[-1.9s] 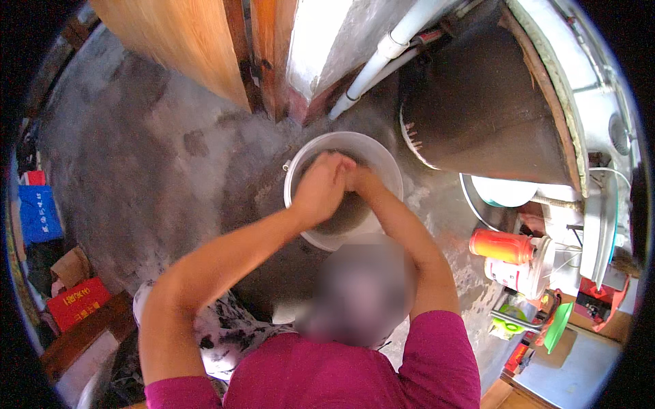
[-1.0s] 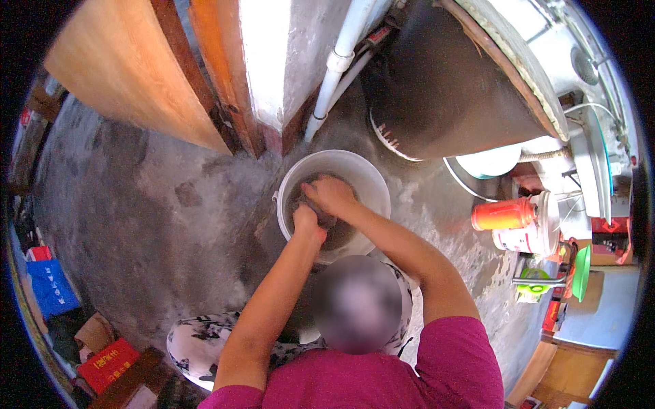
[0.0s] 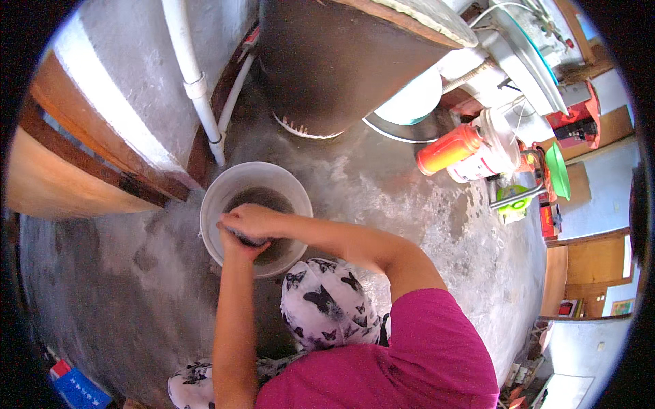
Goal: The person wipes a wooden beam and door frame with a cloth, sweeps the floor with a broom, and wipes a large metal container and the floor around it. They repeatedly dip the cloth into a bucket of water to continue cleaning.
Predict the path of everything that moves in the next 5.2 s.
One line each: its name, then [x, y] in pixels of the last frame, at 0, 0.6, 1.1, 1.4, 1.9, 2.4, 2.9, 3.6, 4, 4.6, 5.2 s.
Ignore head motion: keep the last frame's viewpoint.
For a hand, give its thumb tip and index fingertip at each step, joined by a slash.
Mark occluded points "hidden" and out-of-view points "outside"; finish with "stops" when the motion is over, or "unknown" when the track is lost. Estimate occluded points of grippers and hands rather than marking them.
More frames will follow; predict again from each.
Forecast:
grey cleaning cloth: [246, 238] [236, 229] [241, 231] [234, 233] [238, 229] [228, 230] [237, 225] [229, 221] [242, 223] [244, 228] [250, 222]
left hand: [226, 216]/[248, 210] [217, 224]/[219, 217] [224, 220]/[239, 219] [213, 215]/[233, 207] [218, 219]/[233, 214] [212, 219]/[231, 209] [223, 217]/[229, 211] [214, 215]/[230, 205] [222, 220]/[230, 215] [226, 216]/[245, 214] [236, 220]/[236, 217]
right hand: [222, 218]/[233, 226] [253, 231]/[264, 220] [237, 239]/[241, 228] [214, 227]/[223, 222] [236, 221]/[241, 206] [211, 231]/[221, 222] [232, 210]/[244, 204] [222, 235]/[228, 221] [241, 208]/[246, 199] [231, 221]/[237, 220] [243, 212]/[248, 200]

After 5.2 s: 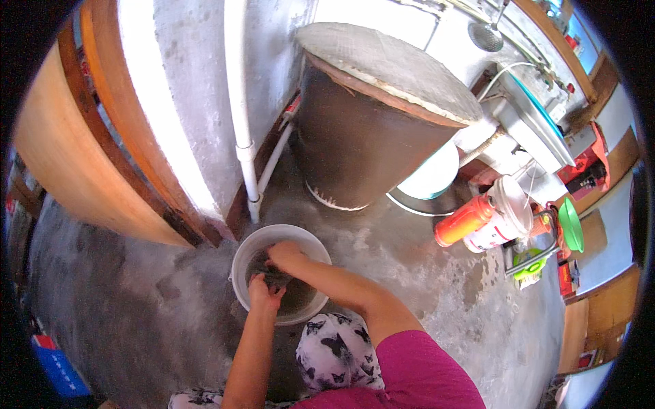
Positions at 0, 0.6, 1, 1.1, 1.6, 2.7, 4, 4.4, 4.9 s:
grey cleaning cloth: [271, 277] [273, 276] [281, 268] [274, 268] [280, 268] [287, 267] [292, 261] [292, 265] [288, 268]
left hand: [258, 273]/[259, 271] [257, 272]/[270, 271] [260, 266]/[273, 262] [254, 261]/[271, 259] [302, 274]/[287, 269] [308, 270]/[306, 278] [313, 269]/[311, 277] [314, 268]/[306, 272] [311, 271]/[290, 268]
right hand: [266, 267]/[271, 258] [278, 281]/[267, 273] [273, 252]/[268, 258] [269, 251]/[262, 260] [273, 266]/[267, 263] [271, 259]/[264, 258] [272, 250]/[263, 249] [269, 249]/[268, 254] [270, 250]/[271, 253]

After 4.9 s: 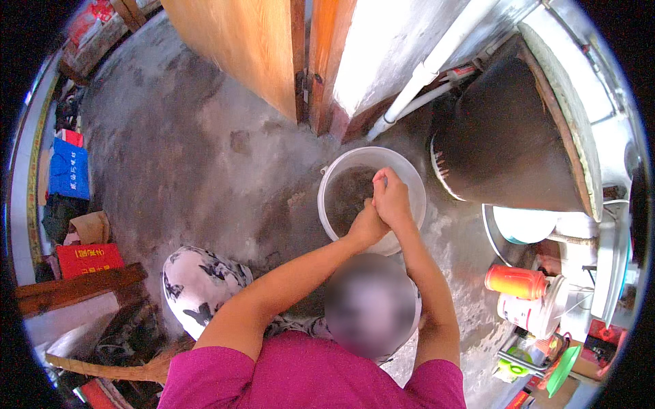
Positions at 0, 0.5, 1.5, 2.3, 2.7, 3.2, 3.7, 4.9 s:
grey cleaning cloth: [377, 202] [394, 210] [381, 212] [393, 174] [421, 140] [386, 80] hidden hidden
left hand: [392, 220]/[374, 203] [399, 230]/[380, 206] [373, 209]/[366, 201] [353, 145]/[359, 141] [345, 111]/[357, 127] [375, 50]/[385, 16] unknown
right hand: [378, 177]/[375, 179] [395, 193]/[393, 189] [396, 214]/[394, 189] [438, 141]/[437, 123] [432, 96]/[436, 84] [423, 130]/[434, 93] [318, 182]/[315, 176] [327, 188]/[321, 184]

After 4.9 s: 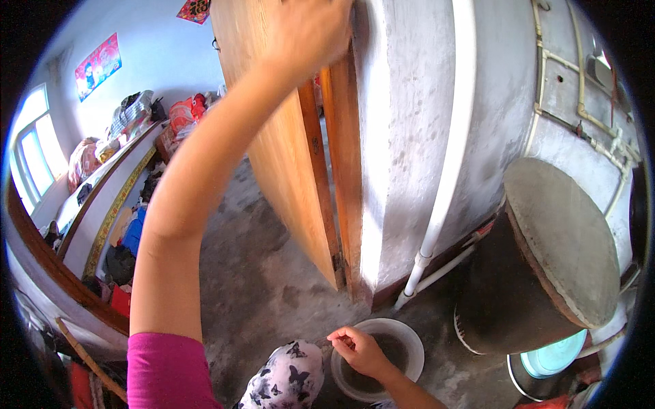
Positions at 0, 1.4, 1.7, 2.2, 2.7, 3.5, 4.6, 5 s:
grey cleaning cloth: hidden [350, 128] [352, 97] [360, 181] [330, 258] [343, 163] [333, 246] [335, 254]
left hand: [339, 29]/[345, 8] [320, 137]/[347, 130] [343, 104]/[354, 94] [341, 203]/[357, 192] [339, 274]/[349, 267] [337, 183]/[339, 156] [321, 254]/[329, 233] [303, 98]/[298, 64]
right hand: [332, 342]/[330, 338] [333, 346]/[332, 343] [392, 325]/[390, 322] [414, 351]/[426, 340] [417, 352]/[423, 348] [422, 354]/[426, 350] stops

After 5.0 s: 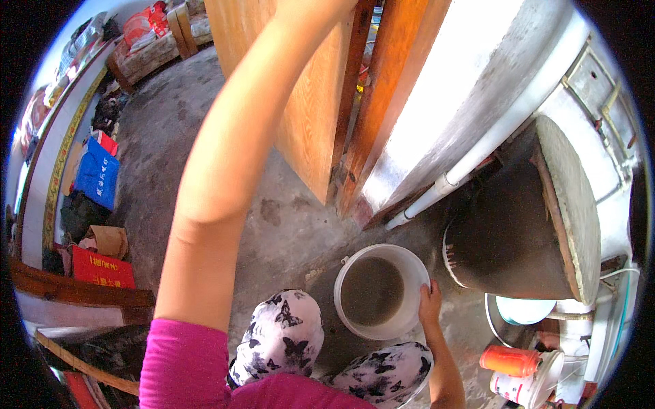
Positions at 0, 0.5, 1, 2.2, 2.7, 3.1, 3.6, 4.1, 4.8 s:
grey cleaning cloth: [348, 167] [346, 177] [380, 80] [349, 154] [360, 120] [370, 91] [356, 11] [336, 83] [322, 140]
left hand: outside [332, 188]/[346, 169] [385, 117]/[368, 80] [335, 167]/[337, 142] outside [366, 126]/[365, 85] [337, 33]/outside unknown

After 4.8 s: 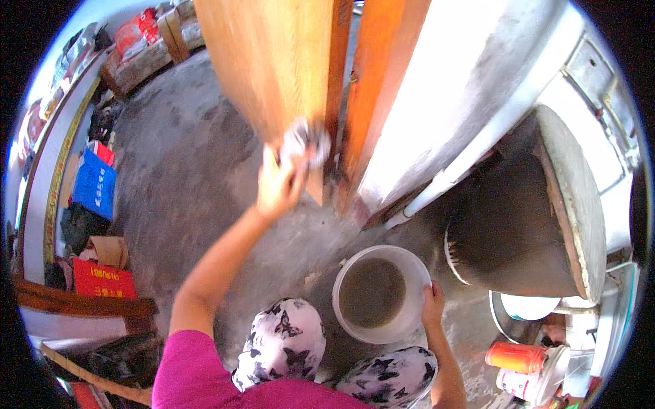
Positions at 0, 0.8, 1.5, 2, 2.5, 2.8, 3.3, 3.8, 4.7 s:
grey cleaning cloth: [307, 144] [301, 211] [327, 193] [327, 158] [331, 179] [326, 205] [326, 210] [331, 208] [328, 188]
left hand: [301, 165]/[312, 152] [307, 221]/[303, 204] [322, 211]/[323, 204] [329, 185]/[334, 165] [324, 198]/[324, 189] [318, 221]/[320, 213] [317, 204]/[318, 197] [325, 200]/[329, 197] [324, 207]/[329, 200]

